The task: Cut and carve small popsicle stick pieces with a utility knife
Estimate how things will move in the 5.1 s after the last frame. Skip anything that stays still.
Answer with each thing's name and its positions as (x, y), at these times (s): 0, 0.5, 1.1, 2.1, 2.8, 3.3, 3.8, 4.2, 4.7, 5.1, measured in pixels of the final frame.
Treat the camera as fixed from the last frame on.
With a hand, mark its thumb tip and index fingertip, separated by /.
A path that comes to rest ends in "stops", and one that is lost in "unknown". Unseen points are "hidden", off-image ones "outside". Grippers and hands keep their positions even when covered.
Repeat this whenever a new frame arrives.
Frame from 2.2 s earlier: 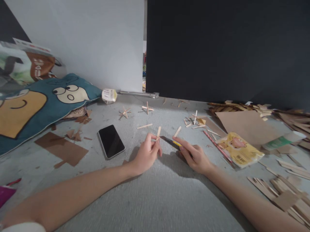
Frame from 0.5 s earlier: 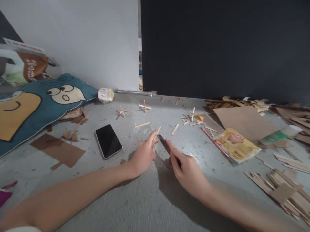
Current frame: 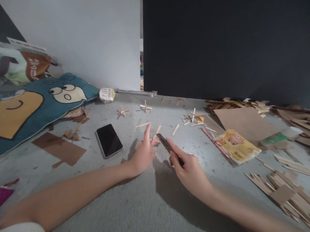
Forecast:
left hand: (155, 143)/(152, 125) (156, 136)/(160, 132) (158, 139)/(159, 135) (157, 141)/(160, 135) (156, 135)/(160, 137) (153, 134)/(155, 137) (155, 135)/(153, 140) (155, 136)/(155, 140) (155, 137)/(155, 143) (155, 134)/(155, 140)
right hand: (172, 154)/(165, 139) (172, 155)/(165, 141) (171, 156)/(164, 141) (169, 153)/(166, 143) (172, 148)/(166, 141) (173, 150)/(166, 141) (173, 149)/(166, 141) (172, 151)/(165, 143) (170, 155)/(165, 146) (171, 148)/(165, 142)

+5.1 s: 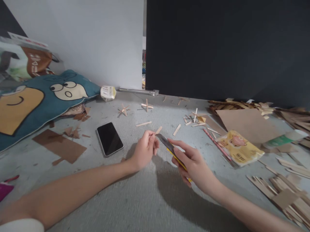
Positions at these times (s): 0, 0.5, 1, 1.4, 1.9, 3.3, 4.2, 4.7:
yellow and black utility knife: (175, 154) (182, 140) (177, 144) (176, 143) (176, 143) (183, 169) stops
small popsicle stick piece: (157, 131) (161, 135) (166, 149) (165, 148) (162, 144) (166, 139) (165, 137) (167, 139)
left hand: (156, 134)/(155, 139) (161, 137)/(160, 142) (166, 148)/(162, 157) (165, 140)/(162, 146) (171, 145)/(165, 147) (166, 145)/(170, 146) (166, 141)/(166, 141) (166, 144)/(169, 143)
right hand: (172, 148)/(166, 141) (176, 145)/(175, 137) (167, 148)/(170, 150) (170, 146)/(170, 151) (172, 146)/(173, 152) (169, 151)/(162, 149) (170, 151)/(166, 157) (170, 152)/(169, 159)

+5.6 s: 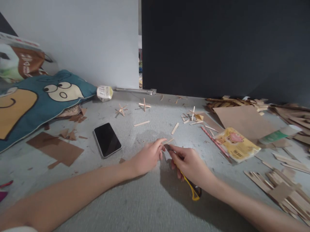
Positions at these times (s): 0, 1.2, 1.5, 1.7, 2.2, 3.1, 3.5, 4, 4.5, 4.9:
small popsicle stick piece: (168, 142) (167, 140) (167, 138) (167, 139) (167, 139) (167, 138) (167, 140) (168, 139) (167, 139) (160, 133)
left hand: (162, 147)/(169, 143) (162, 142)/(161, 145) (163, 141)/(161, 147) (165, 141)/(161, 149) (165, 141)/(161, 150) (163, 143)/(162, 150) (163, 144)/(161, 151) (165, 142)/(161, 150) (164, 141)/(161, 149) (160, 134)/(159, 141)
right hand: (168, 154)/(162, 154) (166, 151)/(164, 157) (167, 150)/(167, 158) (167, 149)/(166, 156) (167, 149)/(167, 159) (167, 149)/(168, 158) (166, 152)/(168, 159) (167, 150)/(167, 159) (170, 147)/(168, 154) (174, 149)/(164, 151)

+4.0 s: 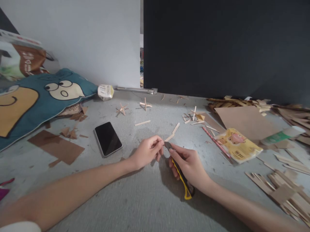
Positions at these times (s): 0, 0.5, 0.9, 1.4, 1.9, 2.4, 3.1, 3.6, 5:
yellow and black utility knife: (180, 171) (184, 169) (188, 172) (184, 157) (182, 160) (183, 158) (179, 165) (178, 167) (183, 155)
small popsicle stick piece: (169, 139) (168, 139) (161, 132) (168, 144) (167, 146) (168, 146) (162, 134) (165, 135) (163, 141)
left hand: (165, 142)/(162, 150) (165, 140)/(161, 149) (160, 134)/(159, 141) (164, 143)/(161, 150) (167, 145)/(161, 152) (166, 147)/(163, 151) (164, 141)/(162, 144) (164, 142)/(162, 147) (167, 141)/(162, 145)
right hand: (168, 149)/(167, 158) (171, 147)/(169, 153) (175, 149)/(165, 150) (172, 140)/(174, 143) (169, 144)/(171, 148) (171, 140)/(173, 144) (169, 147)/(173, 158) (169, 148)/(172, 159) (170, 141)/(179, 152)

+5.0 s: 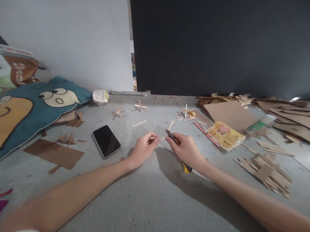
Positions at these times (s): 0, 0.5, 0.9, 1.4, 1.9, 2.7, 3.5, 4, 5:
yellow and black utility knife: (178, 150) (178, 140) (168, 143) stops
small popsicle stick piece: (159, 138) (150, 132) (162, 134) (165, 135) stops
left hand: (162, 137)/(159, 142) (158, 131)/(156, 137) (162, 136)/(158, 146) (163, 138)/(159, 148) (163, 138)/(160, 147) (163, 140)/(160, 149) (163, 140)/(162, 148) (164, 141)/(163, 148) (164, 140)/(166, 145)
right hand: (166, 137)/(175, 147) (169, 135)/(168, 142) (167, 141)/(161, 140) (168, 142)/(161, 141) (168, 142)/(159, 140) stops

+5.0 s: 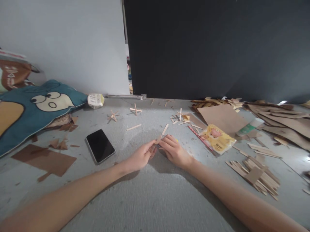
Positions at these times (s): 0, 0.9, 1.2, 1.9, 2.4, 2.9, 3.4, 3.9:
left hand: (158, 145)/(160, 149) (156, 146)/(161, 147) (156, 147)/(162, 146) (158, 146)/(163, 147) (158, 147)/(163, 145) (158, 146)/(163, 146) (158, 144)/(161, 150) (154, 140)/(155, 149)
right hand: (161, 147)/(152, 144) (161, 148)/(153, 144) (160, 148)/(153, 146) (161, 148)/(153, 145) (160, 148)/(153, 145) (162, 148)/(152, 144) (161, 147)/(152, 143) (164, 144)/(156, 137)

